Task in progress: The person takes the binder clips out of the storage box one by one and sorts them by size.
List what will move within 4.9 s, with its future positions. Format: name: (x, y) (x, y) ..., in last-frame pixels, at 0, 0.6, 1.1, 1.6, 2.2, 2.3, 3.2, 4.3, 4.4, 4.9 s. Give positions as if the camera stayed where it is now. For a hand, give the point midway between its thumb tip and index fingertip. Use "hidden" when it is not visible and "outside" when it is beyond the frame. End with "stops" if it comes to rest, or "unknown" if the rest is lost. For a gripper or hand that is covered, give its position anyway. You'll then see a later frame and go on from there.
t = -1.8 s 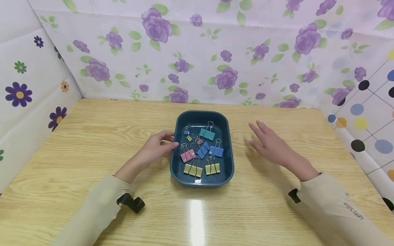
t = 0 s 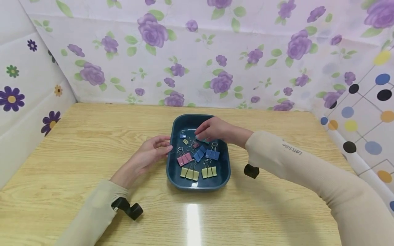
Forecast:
large blue binder clip: (199, 154) (199, 154) (199, 155) (198, 152) (197, 139) (198, 138) (223, 130) (242, 134) (242, 135) (242, 137)
right hand: (194, 136) (190, 143) (190, 143) (190, 140) (191, 126) (192, 125) (220, 115) (239, 121) stops

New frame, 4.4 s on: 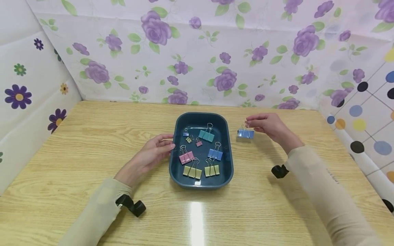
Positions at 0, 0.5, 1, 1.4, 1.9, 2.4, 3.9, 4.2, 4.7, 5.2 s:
large yellow binder clip: (192, 172) (192, 172) (192, 172) (192, 172) (192, 172) (192, 172) (192, 172) (193, 173) (194, 171) (197, 159)
right hand: (243, 121) (244, 122) (244, 123) (246, 121) (243, 118) (227, 125) (191, 159) (191, 161) (191, 156) (192, 145)

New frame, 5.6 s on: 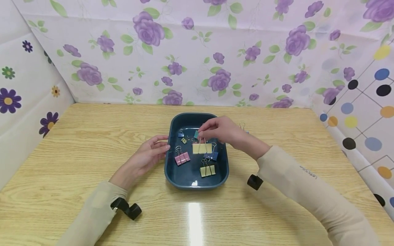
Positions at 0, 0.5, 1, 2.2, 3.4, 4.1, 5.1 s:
large yellow binder clip: (202, 148) (216, 135) (231, 127) (260, 126) (262, 136) stops
right hand: (197, 134) (212, 119) (226, 113) (255, 113) (258, 124) (260, 120) (244, 116)

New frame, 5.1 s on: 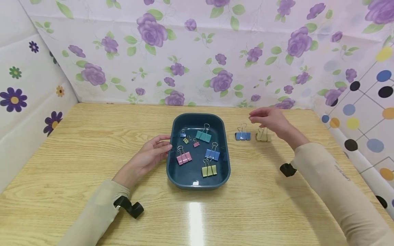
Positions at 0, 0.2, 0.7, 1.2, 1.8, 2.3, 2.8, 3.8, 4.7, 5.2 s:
large teal binder clip: (204, 137) (204, 137) (204, 137) (204, 137) (204, 137) (203, 137) (202, 137) (211, 122) (242, 124) (262, 129)
right hand: (246, 116) (240, 118) (228, 117) (212, 117) (205, 122) (203, 125) (201, 126) (210, 107) (239, 110) (259, 116)

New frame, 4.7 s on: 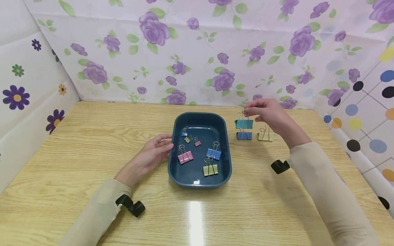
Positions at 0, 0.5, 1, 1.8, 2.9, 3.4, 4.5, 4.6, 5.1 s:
large teal binder clip: (244, 124) (264, 129) (282, 130) (287, 139) stops
right hand: (241, 110) (261, 115) (280, 115) (282, 126) (285, 124) (281, 114) (227, 138) (223, 140) (210, 150)

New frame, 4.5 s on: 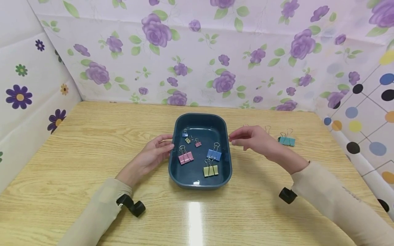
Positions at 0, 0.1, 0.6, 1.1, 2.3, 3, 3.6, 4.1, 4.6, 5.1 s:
medium yellow binder clip: (211, 171) (211, 171) (211, 171) (211, 171) (208, 171) (209, 164) (222, 143) (237, 140) (244, 143) (247, 149)
right hand: (228, 139) (224, 141) (211, 151) (207, 156) (203, 159) (205, 150) (222, 129) (235, 125) (241, 130) (243, 135)

